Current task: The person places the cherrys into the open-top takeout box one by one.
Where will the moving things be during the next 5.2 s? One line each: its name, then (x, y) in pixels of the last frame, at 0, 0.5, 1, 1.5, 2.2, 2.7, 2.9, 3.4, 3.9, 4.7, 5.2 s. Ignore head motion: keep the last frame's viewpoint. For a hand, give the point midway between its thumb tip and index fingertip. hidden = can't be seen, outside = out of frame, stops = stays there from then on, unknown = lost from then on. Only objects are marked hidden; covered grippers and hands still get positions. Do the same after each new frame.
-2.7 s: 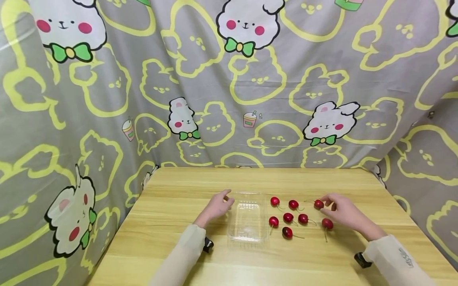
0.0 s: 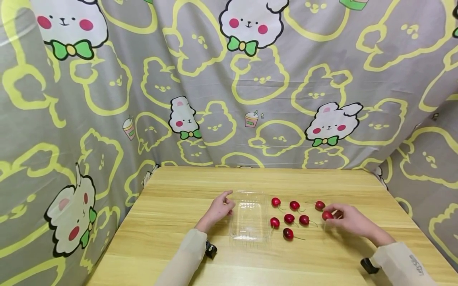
red cherry: (327, 216) (318, 205) (305, 199) (287, 196) (263, 198) (253, 202) (251, 202) (248, 204) stops
right hand: (326, 218) (318, 207) (305, 200) (286, 198) (262, 202) (252, 205) (250, 206) (247, 208) stops

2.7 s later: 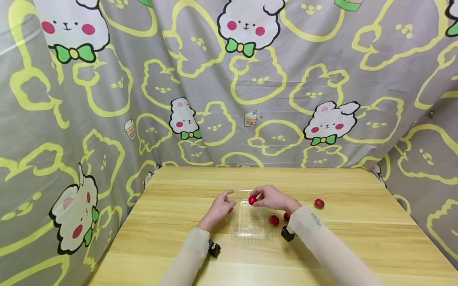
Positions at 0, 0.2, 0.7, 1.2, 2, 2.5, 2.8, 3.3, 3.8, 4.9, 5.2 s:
red cherry: (253, 200) (250, 200) (248, 202) (246, 203) stops

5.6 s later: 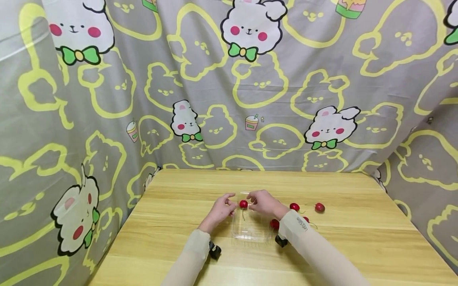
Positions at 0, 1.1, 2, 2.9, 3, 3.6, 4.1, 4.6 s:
red cherry: (319, 208) (319, 208) (319, 208) (320, 207) (319, 207) (320, 206) (318, 200) (313, 196)
right hand: (248, 205) (280, 200) (319, 200) (318, 207) (318, 208) (318, 208) (317, 202) (312, 197)

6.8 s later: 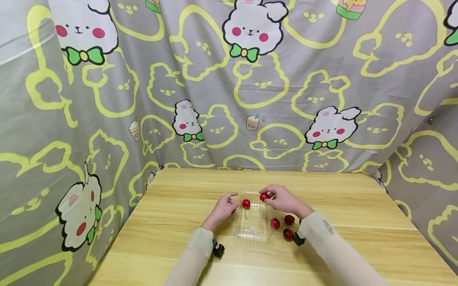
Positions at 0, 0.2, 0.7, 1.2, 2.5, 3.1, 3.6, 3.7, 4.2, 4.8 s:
red cherry: (264, 197) (260, 199) (256, 204) (252, 206) (247, 209) stops
right hand: (262, 199) (259, 201) (255, 207) (250, 209) (246, 211) (247, 212) stops

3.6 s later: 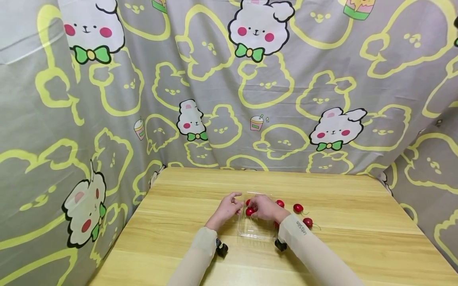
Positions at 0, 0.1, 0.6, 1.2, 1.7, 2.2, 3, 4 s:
right hand: (250, 214) (251, 215) (250, 214) (253, 214) (260, 207) (280, 205) (305, 219) (309, 224)

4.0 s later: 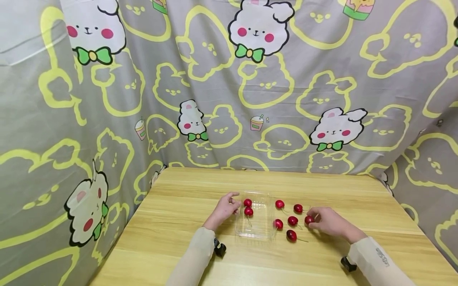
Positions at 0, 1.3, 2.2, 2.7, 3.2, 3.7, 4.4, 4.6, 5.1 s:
dark red cherry: (309, 220) (284, 205) (262, 208) (258, 210) (254, 214) (252, 215) (250, 217) stops
right hand: (309, 224) (283, 207) (259, 210) (256, 211) (254, 216) (251, 218) stops

